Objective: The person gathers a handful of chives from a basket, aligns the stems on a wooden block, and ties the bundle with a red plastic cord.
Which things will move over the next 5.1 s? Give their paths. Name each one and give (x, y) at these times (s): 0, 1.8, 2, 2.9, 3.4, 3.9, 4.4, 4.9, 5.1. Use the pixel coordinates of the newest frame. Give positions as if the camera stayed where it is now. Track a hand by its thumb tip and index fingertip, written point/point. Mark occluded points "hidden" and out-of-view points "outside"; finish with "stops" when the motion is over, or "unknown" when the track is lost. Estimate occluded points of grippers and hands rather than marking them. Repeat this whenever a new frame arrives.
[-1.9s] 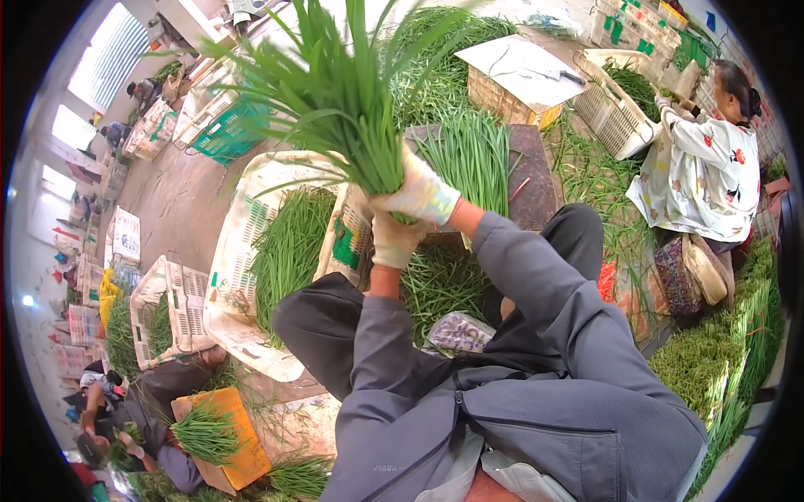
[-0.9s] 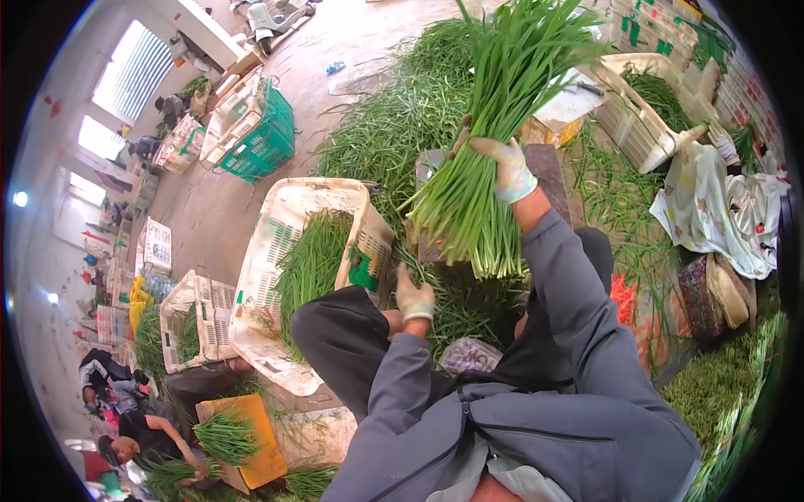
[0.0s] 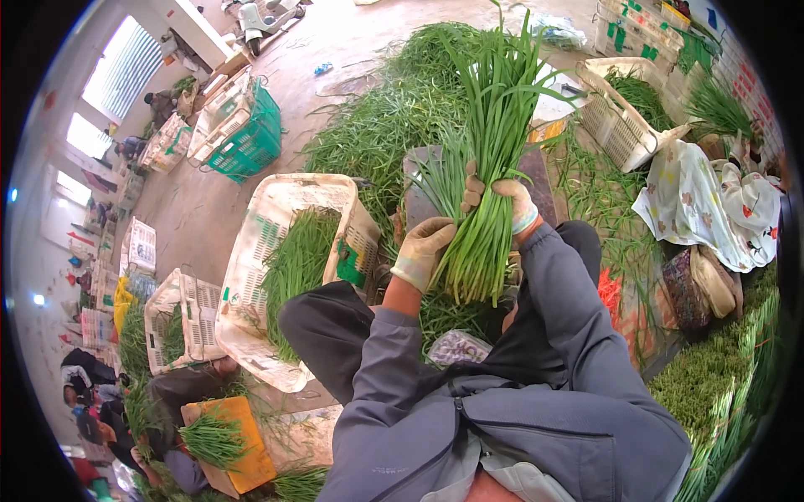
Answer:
bunch of green chives: (492, 176) (545, 162) (482, 187) (482, 184) (482, 191) stops
bunch of green chives: hidden hidden hidden hidden hidden hidden (287, 312) (305, 305) (292, 306)
left hand: (445, 226)/(450, 218) (451, 288)/(438, 269) (458, 248)/(436, 237) (458, 238)/(438, 222) (271, 337)/(254, 331) (315, 352)/(283, 330) (294, 341)/(282, 337) (307, 344)/(289, 332) (308, 343)/(286, 327)
right hand: (501, 186)/(469, 168) (532, 158)/(531, 162) (474, 194)/(507, 185) (478, 232)/(510, 211) (505, 194)/(534, 173) (507, 193)/(524, 167) (479, 209)/(480, 183) (460, 250)/(457, 230) (452, 261)/(448, 242)

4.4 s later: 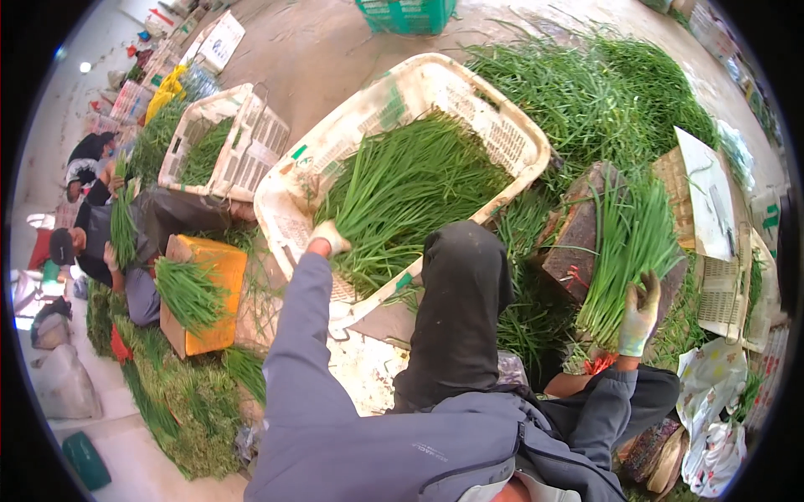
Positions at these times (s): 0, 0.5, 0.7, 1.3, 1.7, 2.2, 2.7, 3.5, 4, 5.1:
bunch of green chives: (361, 207) (379, 206) (366, 199) (384, 190) (397, 206) (396, 208) (414, 201) (453, 147) (616, 227) (561, 279)
left hand: (350, 245)/(337, 229) (356, 249)/(343, 222) (358, 249)/(344, 216) (376, 237)/(366, 216) (372, 223)/(361, 215) (391, 242)/(387, 230) (396, 248)/(391, 229) (374, 226)/(345, 204) (530, 270)/(513, 204) (561, 228)/(582, 206)
right hand: (634, 290)/(652, 271) (598, 315)/(609, 293) (585, 318)/(593, 296) (362, 216)/(373, 231) (387, 224)/(393, 228) (381, 241)/(400, 241) (393, 249)/(400, 240) (500, 216)/(489, 162) (597, 316)/(608, 246) (566, 342)/(591, 287)

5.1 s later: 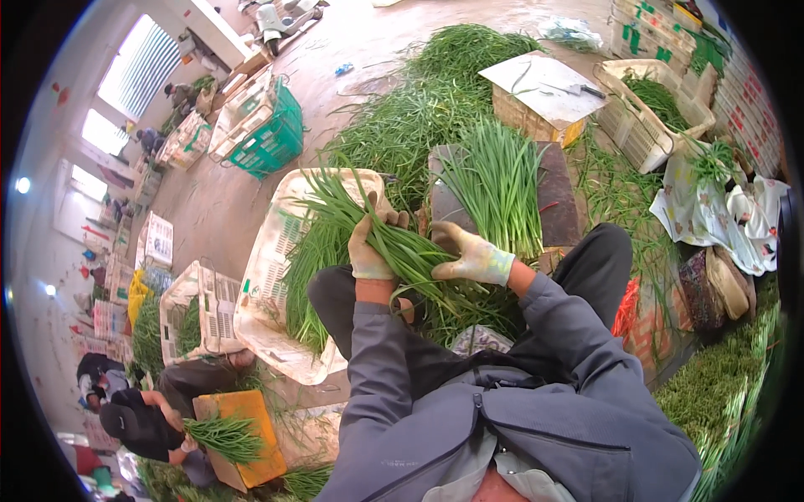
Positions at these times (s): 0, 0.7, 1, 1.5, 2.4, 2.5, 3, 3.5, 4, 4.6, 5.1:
bunch of green chives: (389, 245) (284, 264) (400, 211) (435, 192) (418, 200) (401, 217) (331, 249) (313, 253) (314, 254) (322, 254) (296, 271)
left hand: (357, 219)/(369, 196) (286, 240)/(286, 227) (416, 234)/(409, 227) (446, 261)/(434, 249) (446, 235)/(430, 206) (428, 230)/(419, 209) (320, 224)/(321, 223) (279, 246)/(294, 246) (283, 250)/(296, 247) (305, 237)/(327, 236) (260, 271)/(269, 268)
right hand: (432, 278)/(427, 232) (476, 317)/(460, 311) (394, 235)/(393, 224) (429, 194)/(432, 188) (382, 174)/(375, 171) (384, 198)/(385, 152) (425, 286)/(421, 272) (397, 268)/(397, 275) (399, 234)/(397, 233) (391, 249)/(391, 250) (447, 275)/(440, 268)

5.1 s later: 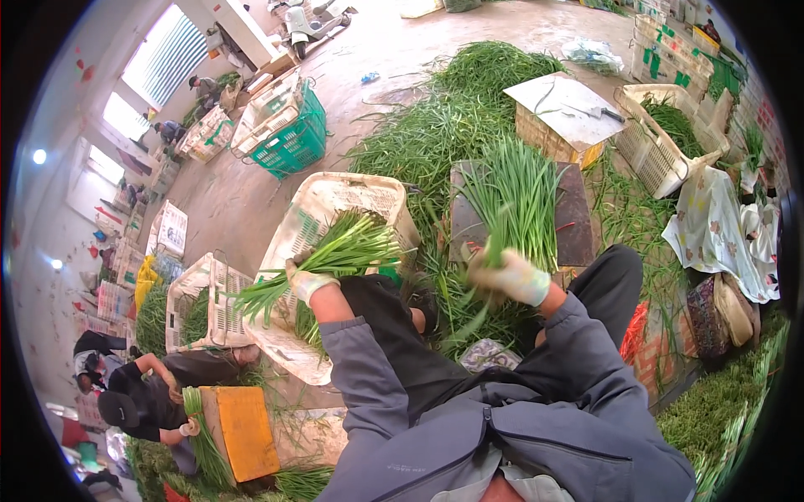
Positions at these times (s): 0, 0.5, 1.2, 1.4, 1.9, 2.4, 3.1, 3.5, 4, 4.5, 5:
bunch of green chives: (324, 264) (350, 252) (338, 259) (346, 253) (347, 252) (347, 253) (351, 254) (345, 257) (348, 269) (357, 254) (342, 260)
left hand: (288, 259)/(297, 257) (306, 244)/(319, 245) (296, 252)/(311, 248) (306, 245)/(321, 242) (302, 245)/(316, 244) (306, 238)/(318, 241) (297, 251)/(308, 247) (288, 256)/(292, 247) (299, 250)/(299, 241) (335, 234)/(336, 220) (315, 239)/(312, 229)
right hand: (476, 281)/(470, 274) (427, 246)/(433, 241) (471, 240)/(461, 236) (433, 263)/(432, 246) (451, 239)/(448, 233) (442, 247)/(444, 236) (418, 270)/(412, 279) (462, 308)/(455, 303) (473, 258)/(460, 267) (423, 272)/(419, 272) (456, 300)/(454, 291)

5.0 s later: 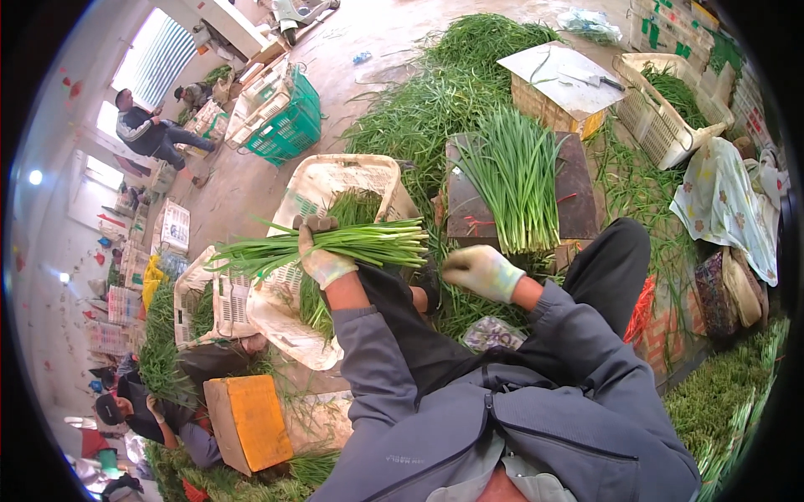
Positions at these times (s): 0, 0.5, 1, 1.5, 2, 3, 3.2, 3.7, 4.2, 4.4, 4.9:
bunch of green chives: (330, 246) (338, 244) (316, 246) (325, 238) (346, 228) (372, 195) (398, 203) (411, 214) (412, 210) (405, 200) (423, 209)
left hand: (301, 226)/(298, 216) (319, 223)/(317, 212) (272, 239)/(279, 234) (301, 220)/(299, 207) (335, 205)/(339, 195) (410, 218)/(422, 210) (402, 204)/(429, 192) (399, 210)/(419, 193) (403, 206)/(419, 190) (405, 207)/(424, 193) (430, 207)/(430, 198)
right hand: (449, 279)/(447, 270) (421, 237)/(418, 238) (490, 288)/(480, 270) (402, 256)/(408, 243) (412, 276)/(414, 214) (426, 206)/(428, 199) (449, 225)/(448, 215) (449, 245)/(458, 209) (445, 213)/(445, 205) (435, 230)/(435, 217) (458, 209)/(454, 206)

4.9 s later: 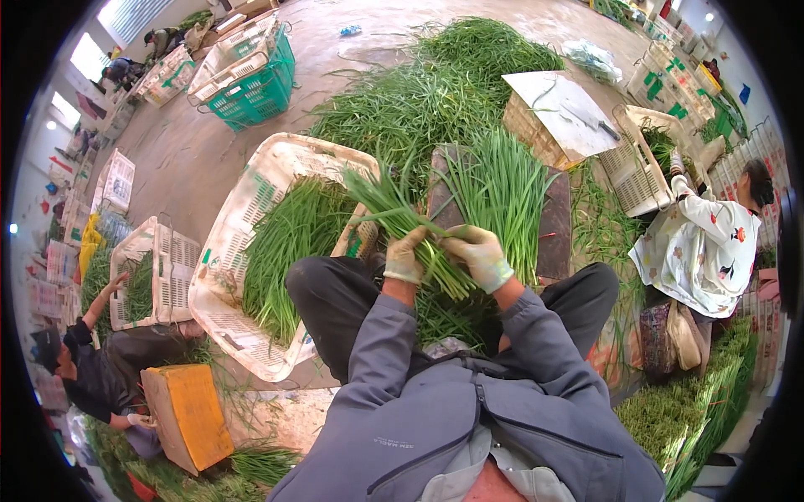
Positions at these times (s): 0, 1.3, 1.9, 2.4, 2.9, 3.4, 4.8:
bunch of green chives: (408, 228) (419, 226) (428, 231) (429, 235) (434, 235) (436, 236) (444, 233)
left hand: (414, 226)/(414, 213) (417, 243)/(431, 224) (430, 248)/(444, 226) (431, 243)/(451, 221) (440, 251)/(449, 227) (444, 252)/(458, 225) (458, 260)/(466, 231)
right hand: (450, 239)/(446, 235) (419, 210)/(416, 199) (431, 200)/(431, 194) (463, 174)/(459, 169) (443, 214)/(448, 207) (466, 174)/(464, 173) (461, 195)/(456, 186)

